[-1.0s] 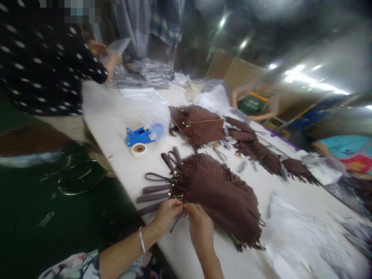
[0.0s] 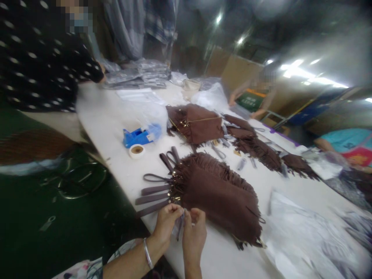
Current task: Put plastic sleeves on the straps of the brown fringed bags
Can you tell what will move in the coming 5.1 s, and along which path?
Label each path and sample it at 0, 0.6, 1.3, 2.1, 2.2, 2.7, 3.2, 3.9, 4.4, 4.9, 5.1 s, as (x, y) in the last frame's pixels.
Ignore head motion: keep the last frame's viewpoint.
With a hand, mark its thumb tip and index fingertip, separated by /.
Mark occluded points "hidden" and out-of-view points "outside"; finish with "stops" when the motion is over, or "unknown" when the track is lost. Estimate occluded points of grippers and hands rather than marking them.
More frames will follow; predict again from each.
short pull strap in small clear plastic sleeve: (181, 223) (181, 222) (184, 229) (177, 225) (176, 219) (180, 212) (184, 208) stops
long clear plastic sleeve: hidden hidden hidden hidden hidden hidden hidden outside outside (235, 272) (214, 251)
left hand: (185, 210)/(182, 210) (184, 214)/(181, 207) (184, 215)/(184, 218) (185, 215)/(184, 214) (183, 207)/(183, 206) (179, 207)/(177, 203) (216, 266)/(207, 270) outside outside/(293, 277) (227, 277)/(218, 271) (208, 260)/(201, 263)
right hand: (190, 211)/(192, 211) (181, 224)/(183, 216) (185, 224)/(184, 217) (207, 220)/(201, 222) (218, 215)/(209, 220) (264, 254)/(260, 262) outside outside outside outside/(236, 269) (220, 261)/(214, 264)

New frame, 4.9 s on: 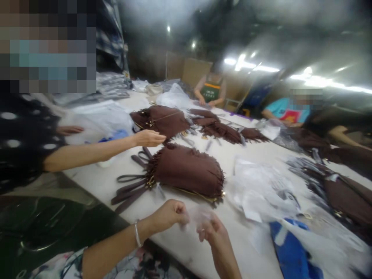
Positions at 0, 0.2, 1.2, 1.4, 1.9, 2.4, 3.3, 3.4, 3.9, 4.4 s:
long clear plastic sleeve: (196, 216) (179, 208) (124, 219) (120, 221) (111, 219) (90, 230) (95, 230) (95, 230) (97, 231) (98, 230)
left hand: (191, 221)/(185, 221) (175, 215)/(171, 221) (113, 237)/(114, 238) (106, 237)/(104, 245) (110, 218)/(114, 218) (97, 219)/(97, 229) (100, 224)/(106, 230) (101, 224)/(109, 225) (100, 223)/(102, 227) (103, 222)/(106, 225)
right hand: (204, 217)/(200, 216) (183, 212)/(182, 218) (140, 202)/(140, 209) (138, 203)/(139, 211) (118, 215)/(121, 223) (126, 201)/(126, 200) (115, 217)/(113, 220) (115, 217)/(113, 221) (125, 203)/(121, 203) (127, 204)/(123, 205)

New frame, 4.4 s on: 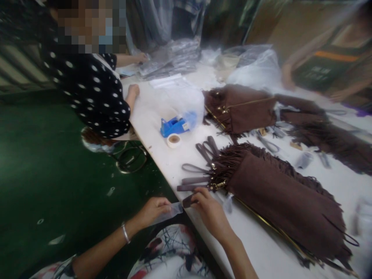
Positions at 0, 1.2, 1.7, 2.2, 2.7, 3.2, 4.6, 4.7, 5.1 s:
long clear plastic sleeve: (167, 213) (177, 217) (184, 211) (181, 211) (204, 201) (210, 198) (201, 205) (199, 206) (199, 203)
brown wrist strap of fringed bag: (189, 201) (190, 205) (198, 198) (200, 197) (206, 199) (211, 196) (204, 202) stops
left hand: (172, 208)/(172, 210) (185, 210)/(187, 208) (193, 204)/(192, 206) (195, 204)/(192, 205) (214, 195)/(216, 194) (217, 187)/(219, 186) (229, 183)/(225, 189) (229, 180)/(224, 188) (231, 186)/(228, 188)
right hand: (196, 204)/(192, 204) (201, 204)/(195, 200) (215, 198)/(214, 194) (221, 187)/(217, 186) (223, 191)/(218, 188) (223, 197)/(219, 191) (221, 199)/(218, 199) (221, 198)/(218, 198) (223, 200)/(222, 198)

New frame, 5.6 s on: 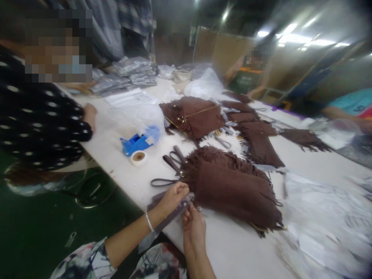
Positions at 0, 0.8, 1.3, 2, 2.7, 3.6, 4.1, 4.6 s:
long clear plastic sleeve: (167, 220) (179, 215) (181, 210) (183, 206) (183, 209) (185, 209) (184, 212) (177, 215)
brown wrist strap of fringed bag: (171, 216) (180, 213) (182, 209) (184, 204) (184, 207) (187, 207) (185, 210) (177, 214)
left hand: (189, 189)/(190, 190) (190, 199)/(190, 198) (187, 199)/(185, 199) (184, 203)/(184, 201) (186, 202)/(184, 202) (192, 199)/(190, 200) (191, 197)/(191, 197) (185, 196)/(187, 196)

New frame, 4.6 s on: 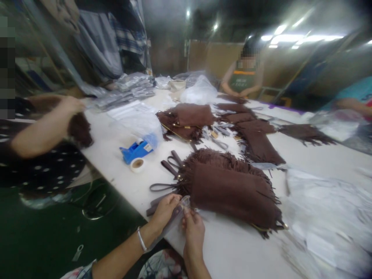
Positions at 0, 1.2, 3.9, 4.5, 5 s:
long clear plastic sleeve: (174, 218) (169, 232) (166, 241) (164, 236) (168, 221)
brown wrist strap of fringed bag: (174, 217) (169, 231) (166, 240) (164, 235) (169, 220)
left hand: (181, 198)/(183, 199) (182, 210)/(181, 210) (184, 210)/(183, 212) (181, 210)/(181, 210) (181, 209)/(181, 209)

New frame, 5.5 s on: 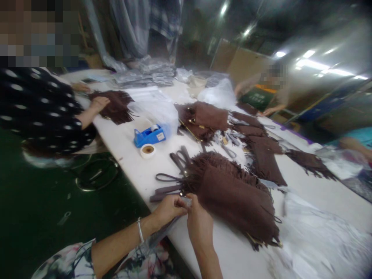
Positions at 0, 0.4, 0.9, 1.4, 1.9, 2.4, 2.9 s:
long clear plastic sleeve: (169, 225) (172, 221) (175, 221) (179, 217) (183, 221) (179, 230) (181, 238)
brown wrist strap of fringed bag: (170, 224) (173, 220) (176, 220) (179, 217) (183, 221) (180, 229) (182, 235)
right hand: (194, 210)/(188, 199) (191, 210)/(193, 206) (191, 211)/(194, 212) (187, 210)/(184, 211) (194, 211)/(189, 214) (195, 206)/(192, 218) (194, 207)/(190, 216)

